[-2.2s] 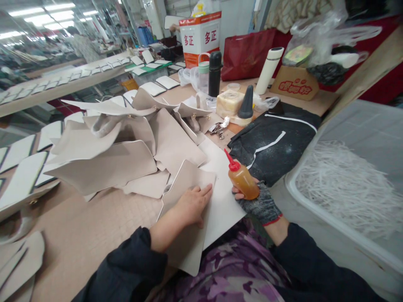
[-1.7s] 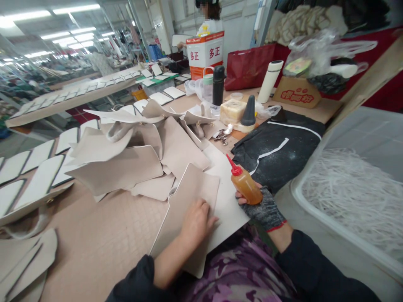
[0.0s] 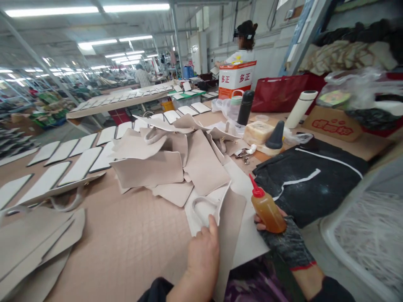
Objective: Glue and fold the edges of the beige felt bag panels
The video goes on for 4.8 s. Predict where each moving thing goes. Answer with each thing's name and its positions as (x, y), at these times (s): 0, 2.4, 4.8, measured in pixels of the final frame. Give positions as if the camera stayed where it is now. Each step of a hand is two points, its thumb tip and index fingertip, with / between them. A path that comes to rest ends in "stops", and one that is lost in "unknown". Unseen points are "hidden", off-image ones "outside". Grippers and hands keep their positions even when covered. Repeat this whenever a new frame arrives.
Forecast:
beige felt bag panel: (215, 231) (140, 152) (140, 152)
beige felt bag panel: hidden outside (193, 224)
left hand: (206, 238)/(212, 218) (43, 248)/(34, 249) (212, 216)/(215, 211)

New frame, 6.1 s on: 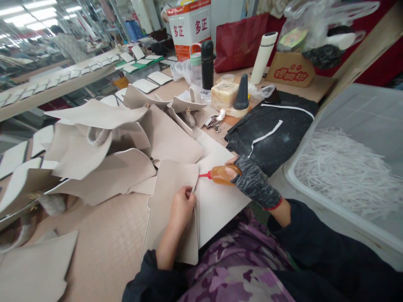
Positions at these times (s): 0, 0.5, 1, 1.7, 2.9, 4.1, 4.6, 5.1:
amber glue bottle with red nozzle: (225, 174) (226, 186) (230, 212) (239, 220) (229, 172) hidden hidden (226, 171)
beige felt bag panel: (173, 210) (174, 210) (173, 210) (174, 209) (177, 226) (55, 170) stops
beige felt bag panel: (38, 268) (38, 268) (38, 268) (38, 268) (38, 268) outside outside (177, 218)
left hand: (191, 194)/(192, 190) (191, 194)/(193, 190) (192, 195)/(193, 190) (193, 193)/(194, 191) (154, 226)/(154, 217) outside outside (150, 221)/(162, 210)
right hand: (229, 169)/(227, 164) (231, 175)/(230, 173) (234, 200)/(232, 197) (240, 202)/(239, 204) (234, 169)/(225, 176) unknown

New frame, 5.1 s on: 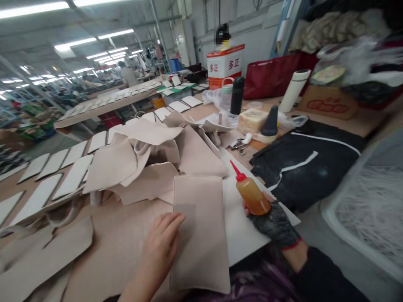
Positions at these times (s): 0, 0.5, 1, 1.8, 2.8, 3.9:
amber glue bottle with red nozzle: (252, 195) (264, 204) (278, 214) (261, 203) (256, 205) (274, 254)
left hand: (178, 226)/(187, 219) (224, 219)/(218, 216) (221, 214)/(219, 208) (214, 198)/(216, 202) (216, 199)/(217, 203) (217, 200)/(218, 203)
right hand: (262, 193)/(254, 195) (276, 199)/(268, 195) (293, 205)/(283, 202) (268, 194)/(266, 191) (262, 195)/(261, 193) (280, 236)/(275, 234)

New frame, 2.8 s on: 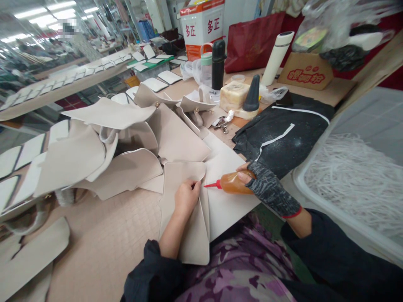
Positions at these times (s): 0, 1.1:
amber glue bottle with red nozzle: (236, 183) (251, 225)
right hand: (241, 173)/(240, 170) (256, 208)/(252, 207)

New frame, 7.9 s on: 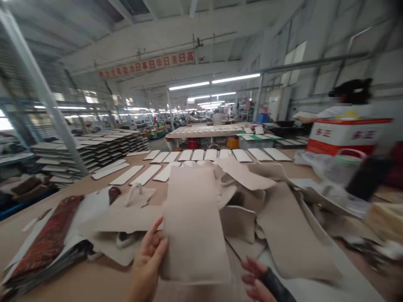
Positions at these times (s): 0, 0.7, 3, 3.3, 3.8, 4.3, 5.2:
beige felt bag panel: (194, 222) (274, 289) (245, 289) (244, 288) (244, 289) (243, 286) (244, 285)
left hand: (166, 237)/(160, 218) (237, 294)/(228, 274) (272, 301)/outside (271, 287)/(272, 277) (271, 282)/(276, 280) stops
right hand: (249, 261)/(244, 249) (328, 299)/(312, 288) outside outside outside outside outside

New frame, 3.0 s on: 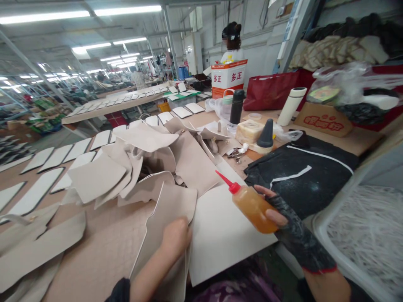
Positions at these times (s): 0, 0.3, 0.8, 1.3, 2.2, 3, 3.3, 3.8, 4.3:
amber glue bottle with red nozzle: (254, 208) (238, 213) (217, 204) (213, 201) (214, 201) (216, 230) (217, 245) (225, 240) (229, 202)
left hand: (185, 231)/(188, 231) (185, 221)/(188, 212) (186, 217)/(191, 213) (186, 217)/(191, 212) (188, 216)/(190, 212) (187, 216)/(190, 211) (187, 216)/(190, 211) (188, 218)/(192, 214) (188, 231)/(195, 222)
right hand: (263, 210)/(258, 192) (250, 210)/(246, 202) (227, 203)/(230, 196) (224, 199)/(227, 192) (224, 198)/(227, 193) (227, 225)/(230, 218) (229, 239)/(230, 230) (238, 228)/(235, 226) (238, 202)/(228, 200)

